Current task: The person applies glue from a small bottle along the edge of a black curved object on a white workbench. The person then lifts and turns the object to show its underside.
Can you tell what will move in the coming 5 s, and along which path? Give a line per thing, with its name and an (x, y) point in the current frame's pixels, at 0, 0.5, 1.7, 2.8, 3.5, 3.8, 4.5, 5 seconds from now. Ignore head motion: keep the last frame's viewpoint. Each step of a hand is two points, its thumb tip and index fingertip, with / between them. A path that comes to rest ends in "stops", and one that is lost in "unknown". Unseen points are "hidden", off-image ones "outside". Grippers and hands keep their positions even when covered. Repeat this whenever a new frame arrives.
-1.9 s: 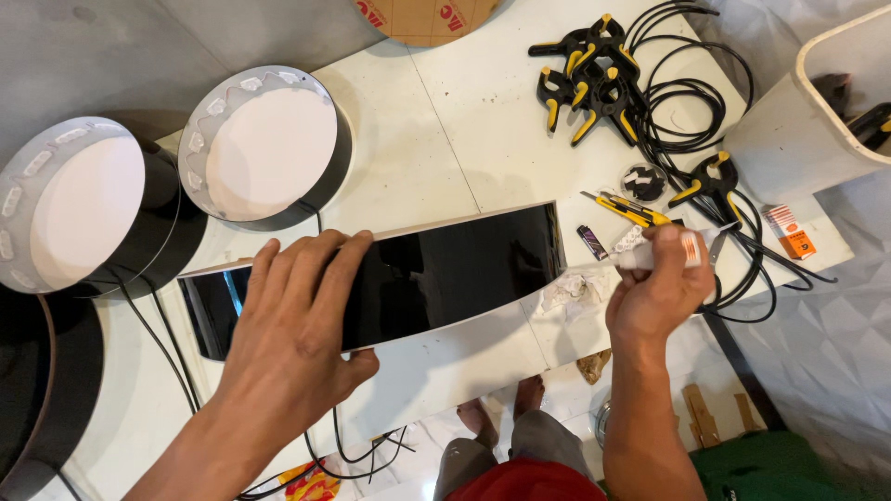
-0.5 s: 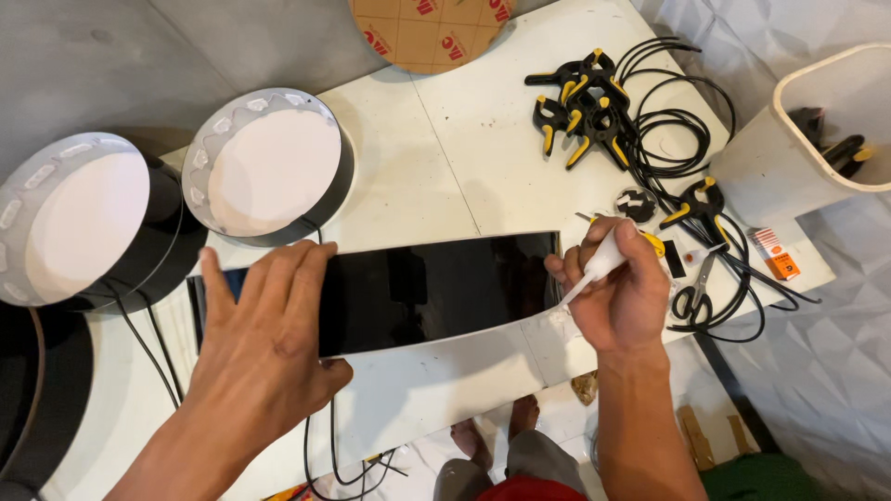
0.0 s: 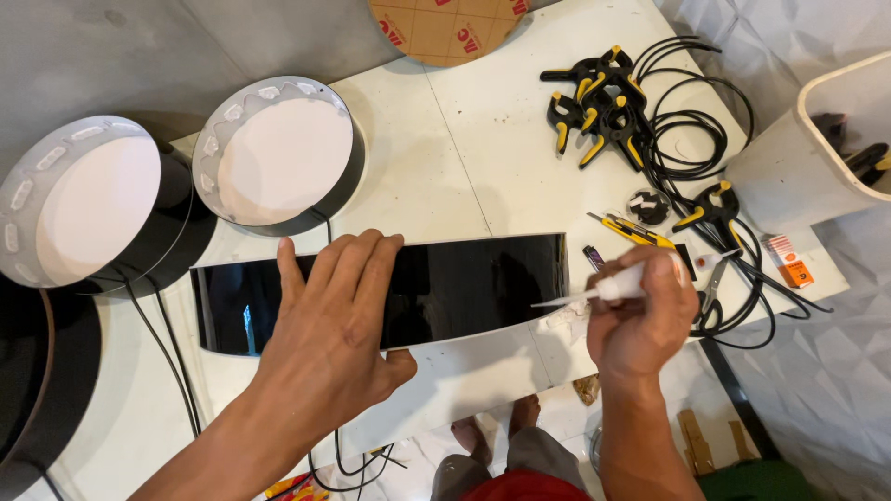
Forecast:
black round light box with brown paper-covered face: (384, 295) (389, 290) (385, 291) (388, 292) (388, 296) (388, 297) (385, 304) (366, 311)
small white glue bottle: (629, 283) (635, 301) (654, 293) (655, 295) (658, 290) (649, 292) (617, 253) (591, 250)
left hand: (394, 356)/(393, 241) (404, 351)/(402, 236) (397, 352)/(396, 235) (393, 354)/(394, 237) (381, 362)/(382, 242) (382, 363)/(381, 243) (361, 373)/(365, 243) (423, 365)/(439, 248)
right hand: (658, 260)/(623, 262) (634, 282)/(617, 287) (658, 272)/(643, 286) (659, 272)/(641, 283) (663, 269)/(651, 282) (650, 270)/(638, 273) (639, 221)/(618, 230) (602, 219)/(583, 234)

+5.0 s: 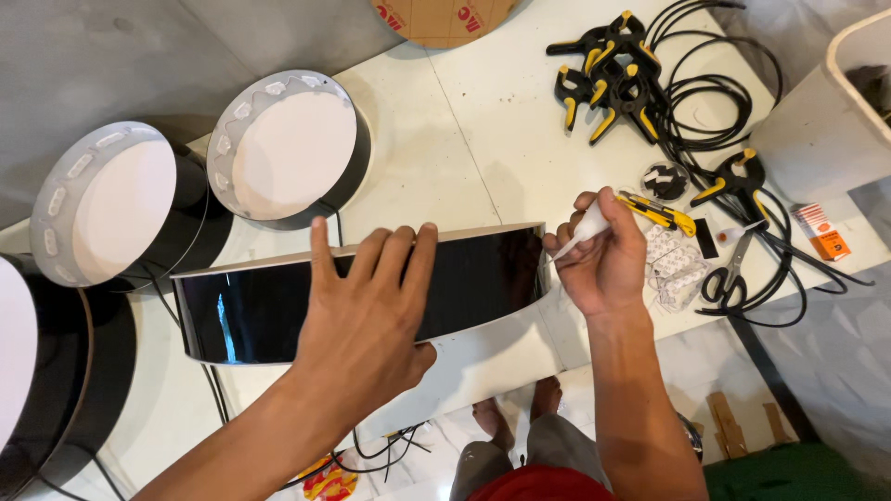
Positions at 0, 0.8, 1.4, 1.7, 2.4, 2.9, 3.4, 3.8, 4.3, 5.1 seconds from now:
black round light box with brown paper-covered face: (362, 294) (366, 291) (349, 290) (348, 284) (346, 289) (344, 288) (341, 288) (340, 288) (329, 295) (314, 298)
small white glue bottle: (592, 224) (612, 236) (594, 246) (613, 268) (611, 284) (625, 279) (617, 272) (631, 269) (617, 266) (571, 258)
left hand: (421, 345)/(427, 227) (337, 364)/(328, 240) (390, 348)/(374, 228) (365, 343)/(357, 225) (356, 349)/(350, 229) (357, 352)/(347, 229) (351, 347)/(342, 228) (348, 352)/(336, 230) (309, 364)/(296, 244) (263, 374)/(240, 263)
right hand: (602, 191)/(583, 208) (631, 199)/(598, 217) (611, 212)/(581, 230) (633, 245)/(602, 256) (611, 263)/(598, 268) (627, 256)/(611, 270) (619, 249)/(604, 253) (638, 245)/(622, 255) (623, 243)/(608, 253) (571, 236)/(560, 243)

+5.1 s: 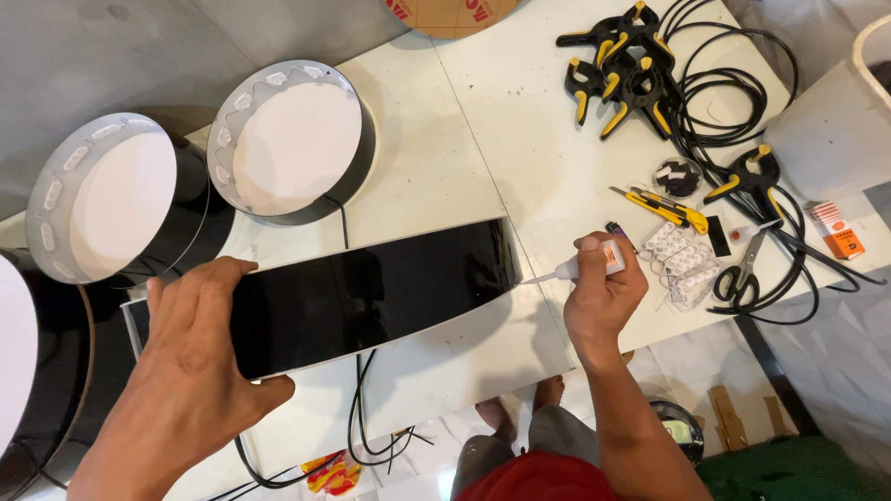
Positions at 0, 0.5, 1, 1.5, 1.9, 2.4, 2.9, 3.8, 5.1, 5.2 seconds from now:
black round light box with brown paper-covered face: (327, 303) (323, 304) (318, 305) (316, 313) (315, 312) (313, 313) (309, 313) (327, 287) stops
small white glue bottle: (590, 262) (595, 258) (580, 256) (557, 254) (558, 261) (548, 266) (518, 229) (539, 228) (575, 288) (574, 289)
left hand: (276, 383)/(251, 269) (266, 385)/(233, 272) (220, 396)/(204, 274) (226, 394)/(202, 281) (205, 396)/(194, 281) (202, 398)/(193, 284) (182, 399)/(166, 287) (303, 349)/(288, 231) (348, 339)/(349, 228) (348, 341)/(349, 228)
right hand: (592, 239)/(579, 246) (598, 237)/(585, 242) (582, 237)/(569, 242) (557, 233)/(547, 244) (559, 242)/(549, 252) (546, 247)/(540, 254) (528, 202)/(518, 212) (551, 197)/(527, 211) (575, 269)/(559, 272) (576, 269)/(561, 274)

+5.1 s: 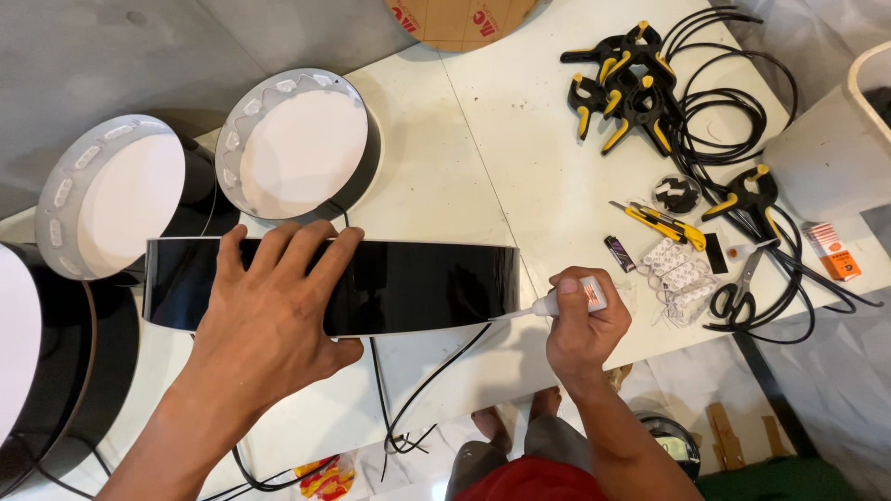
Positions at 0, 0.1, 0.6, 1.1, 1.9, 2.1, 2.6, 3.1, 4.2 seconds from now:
black round light box with brown paper-covered face: (331, 287) (331, 287) (329, 286) (327, 289) (324, 294) (322, 300) (309, 310) (305, 316) (312, 313)
small white glue bottle: (569, 298) (569, 298) (572, 300) (581, 296) (588, 293) (586, 292) (565, 291) (550, 298) (557, 291)
left hand: (347, 341)/(352, 233) (347, 342)/(352, 233) (346, 340)/(350, 231) (339, 343)/(342, 234) (333, 352)/(333, 239) (326, 359)/(326, 246) (270, 382)/(254, 266) (265, 392)/(254, 276) (259, 393)/(241, 282)
right hand: (570, 279)/(555, 282) (571, 279)/(556, 284) (573, 280)/(559, 282) (583, 275)/(569, 281) (592, 275)/(577, 280) (588, 274)/(575, 282) (567, 274)/(556, 285) (548, 280)/(541, 290) (562, 278)/(557, 286)

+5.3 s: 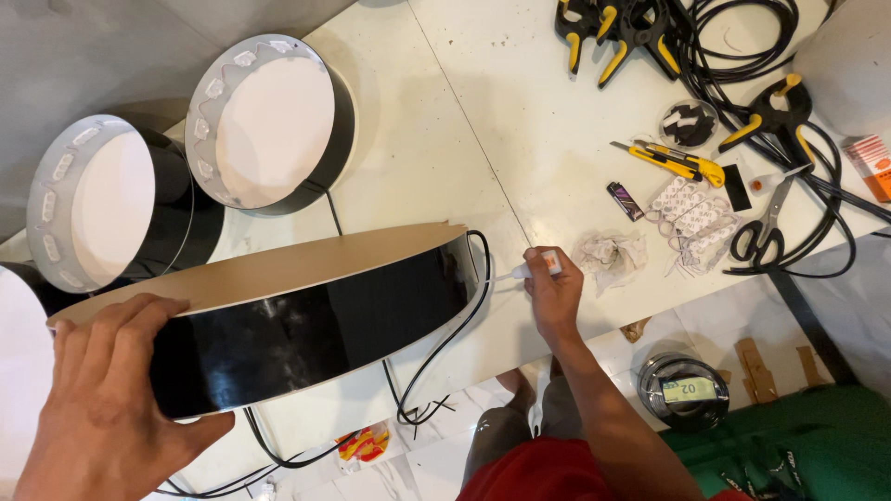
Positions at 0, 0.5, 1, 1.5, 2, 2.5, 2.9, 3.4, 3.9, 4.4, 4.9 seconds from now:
black round light box with brown paper-covered face: (273, 317) (263, 320) (254, 326) (235, 332) (299, 341) (311, 373) (335, 392) (352, 404) (326, 406) (254, 471) (264, 499)
small white glue bottle: (537, 266) (576, 216) (581, 207) (576, 209) (576, 209) (576, 209) (576, 209) (576, 209) (576, 209) hidden hidden
left hand: (222, 417)/(175, 303) (230, 401)/(174, 296) (229, 409)/(177, 292) (226, 415)/(169, 302) (262, 467)/(188, 374) outside/(164, 480) outside outside outside outside outside
right hand: (529, 251)/(526, 263) (560, 222)/(576, 203) (574, 212)/(584, 191) (558, 232)/(558, 224) (447, 208)/(455, 254) (434, 248)/(433, 275) (440, 262)/(443, 285) (463, 281)/(460, 287) (429, 271)/(428, 271) (360, 362)/(352, 343) (349, 375)/(336, 363)

